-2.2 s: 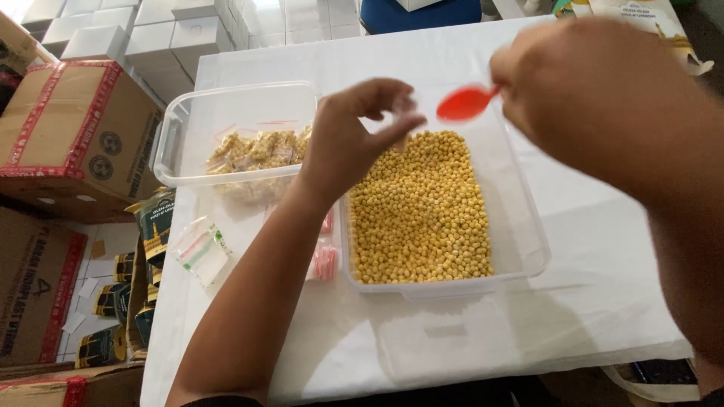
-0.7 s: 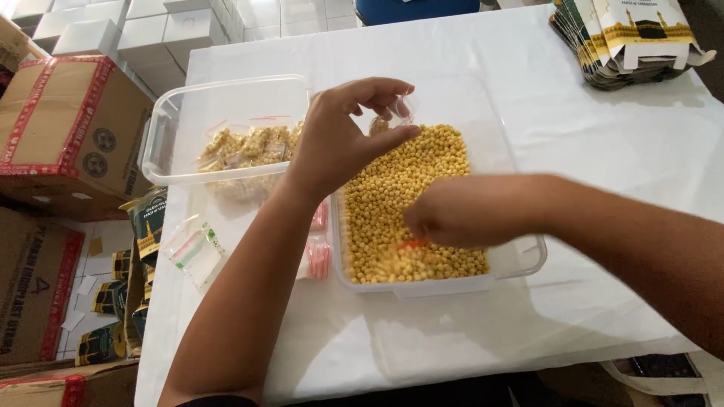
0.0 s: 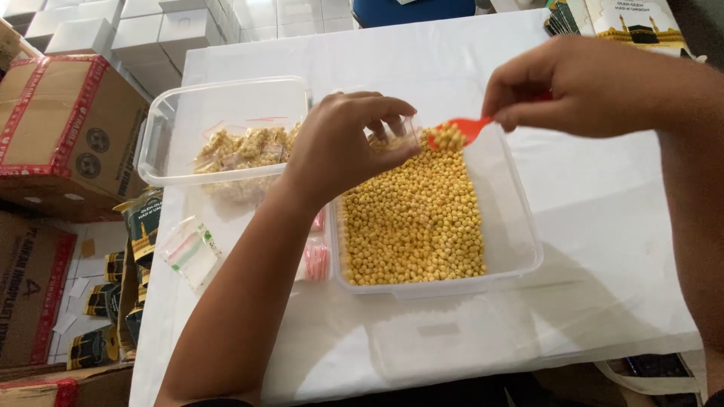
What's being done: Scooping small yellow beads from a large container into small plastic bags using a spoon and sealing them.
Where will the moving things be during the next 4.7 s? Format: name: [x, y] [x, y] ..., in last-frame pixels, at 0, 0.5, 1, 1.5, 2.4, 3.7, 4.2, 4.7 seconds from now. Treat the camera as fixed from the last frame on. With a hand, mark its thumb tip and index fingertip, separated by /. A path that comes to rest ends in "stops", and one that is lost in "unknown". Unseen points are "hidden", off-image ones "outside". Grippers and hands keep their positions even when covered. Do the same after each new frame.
red plastic spoon: [480, 123] [464, 104] [462, 104] [475, 104] [475, 130] [461, 138] [415, 211] [415, 211]
small clear zip bag: [394, 138] [396, 138] [398, 137] [394, 129] [391, 135] [390, 126] [385, 117] [409, 106]
left hand: [421, 149]/[415, 119] [423, 154]/[415, 121] [422, 151]/[417, 118] [421, 144]/[411, 109] [420, 150]/[414, 114] [418, 140]/[403, 109] [411, 125]/[388, 97] [389, 89]/[384, 93]
right hand: [500, 123]/[496, 133] [484, 93]/[485, 110] [491, 96]/[510, 109] [510, 96]/[515, 113] [494, 125]/[490, 136] [495, 135]/[487, 148] [393, 128]/[407, 132] [421, 84]/[427, 85]

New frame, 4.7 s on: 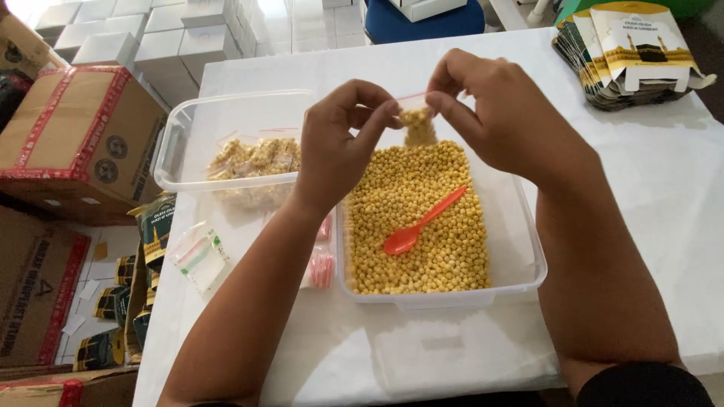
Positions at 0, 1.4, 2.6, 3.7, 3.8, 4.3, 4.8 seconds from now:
small clear zip bag: [417, 121] [404, 126] hidden hidden hidden hidden hidden
small clear zip bag: hidden hidden hidden hidden hidden [297, 175] [408, 129]
left hand: [398, 105]/[394, 108] [397, 107]/[392, 115] [227, 138]/[200, 83] [275, 243]/[265, 242] [274, 245]/[266, 243] [298, 172]/[300, 177] [408, 125]/[403, 84]
right hand: [429, 100]/[436, 102] [429, 113]/[433, 117] [400, 127]/[418, 154] [398, 142]/[418, 155] [398, 143]/[418, 156] [411, 110]/[425, 128] [420, 133]/[426, 134]

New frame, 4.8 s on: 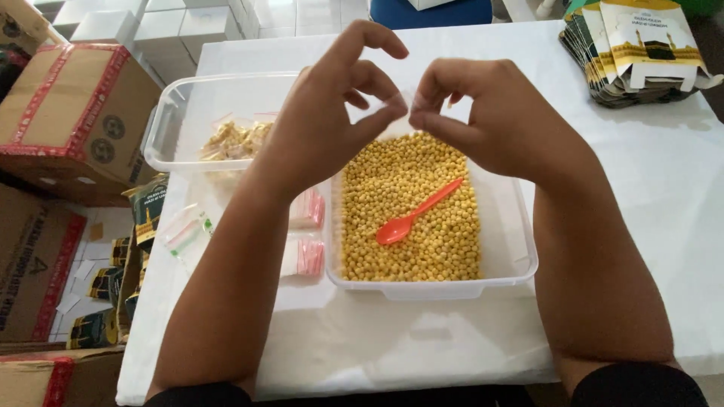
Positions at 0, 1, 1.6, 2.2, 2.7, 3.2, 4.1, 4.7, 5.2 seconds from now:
red plastic spoon: [417, 213] [417, 213] [417, 213] [417, 213] [417, 213] [417, 213] [417, 213] [392, 195] [387, 231]
small clear zip bag: [402, 113] [400, 113] [404, 109] [400, 95] [414, 105] [410, 99] [395, 84] [395, 95] [394, 94]
left hand: [400, 108]/[396, 64] [408, 104]/[404, 125] [400, 110]/[404, 122] [405, 91]/[406, 106] [409, 106]/[396, 122] [412, 123]/[418, 55] [404, 99]/[401, 72] [401, 109]/[402, 84] [402, 109]/[400, 75]
right hand: [415, 119]/[421, 120] [398, 125]/[404, 125] [406, 116]/[412, 120] [398, 92]/[406, 104] [422, 109]/[426, 112] [413, 104]/[416, 124] [416, 156]/[423, 164] [404, 190]/[406, 189] [397, 219]/[393, 229]

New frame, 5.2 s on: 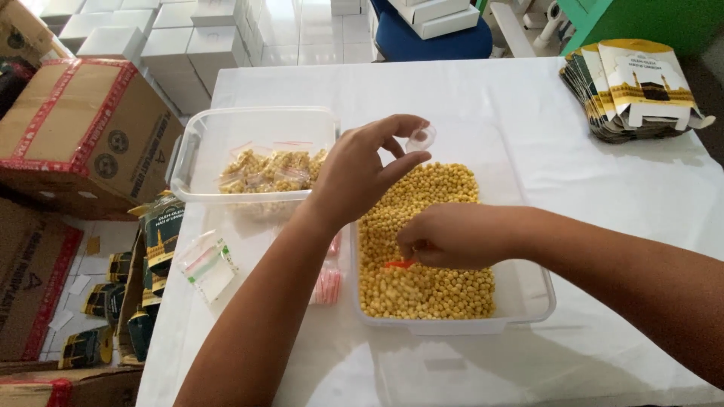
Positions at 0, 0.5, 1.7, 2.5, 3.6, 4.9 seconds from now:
red plastic spoon: [405, 263] [450, 237] [456, 222] [435, 268] [501, 145] [443, 246]
small clear zip bag: [420, 140] [426, 150] [416, 171] [418, 163] [416, 167] [421, 139]
left hand: [427, 155]/[425, 123] [433, 165]/[434, 139] [429, 180]/[429, 159] [429, 173]/[432, 147] [439, 178]/[437, 154] [430, 148]/[432, 127]
right hand: [418, 256]/[412, 264] [467, 227]/[450, 234] [477, 209]/[476, 231] [445, 256]/[444, 268] [515, 139]/[524, 154] [456, 236]/[445, 248]

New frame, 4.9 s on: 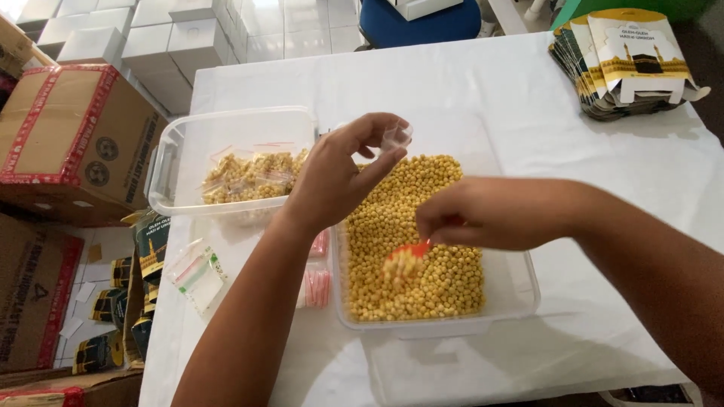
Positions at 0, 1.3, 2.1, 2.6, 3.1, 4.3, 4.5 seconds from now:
red plastic spoon: [423, 248] [461, 141] [470, 144] [413, 257] stops
small clear zip bag: [394, 140] [386, 168] [391, 155] [391, 168] [397, 163] [402, 156] [404, 153]
left hand: [403, 150]/[405, 127] [414, 180]/[407, 146] [408, 166]/[401, 142] [407, 156]/[389, 152] [395, 139]/[387, 145] [390, 140]/[388, 151] [402, 145]/[398, 133]
right hand: [436, 237]/[427, 248] [487, 129]/[480, 141] [494, 137]/[493, 144] [405, 225]/[424, 211] [400, 152]/[404, 148] [422, 142]/[423, 148] [423, 138]/[423, 146]

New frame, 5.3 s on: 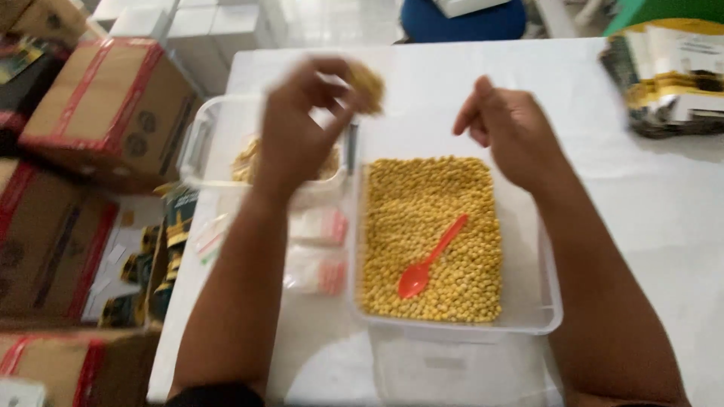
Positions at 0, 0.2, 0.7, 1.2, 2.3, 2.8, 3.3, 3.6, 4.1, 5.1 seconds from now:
small clear zip bag: [364, 88] [312, 115] hidden hidden hidden hidden hidden hidden hidden hidden
small clear zip bag: hidden hidden hidden hidden [433, 150] [434, 154] [443, 143] [433, 151] [436, 146] [442, 136]
left hand: [367, 93]/[355, 78] [309, 103]/[268, 51] [292, 245]/[291, 230] [287, 230]/[285, 241] [428, 135]/[430, 73] [431, 147]/[445, 97] [452, 149]/[446, 150] [437, 145]/[439, 163] [436, 152]/[425, 159] [454, 162]/[450, 121]
right hand: [482, 79]/[457, 135] [471, 83]/[459, 137] [460, 84]/[455, 138] [464, 88]/[460, 133] [430, 179]/[450, 168] [445, 161]/[443, 165] [428, 152]/[440, 162] [428, 162]/[438, 167] [441, 160]/[450, 174] [436, 136]/[465, 123]

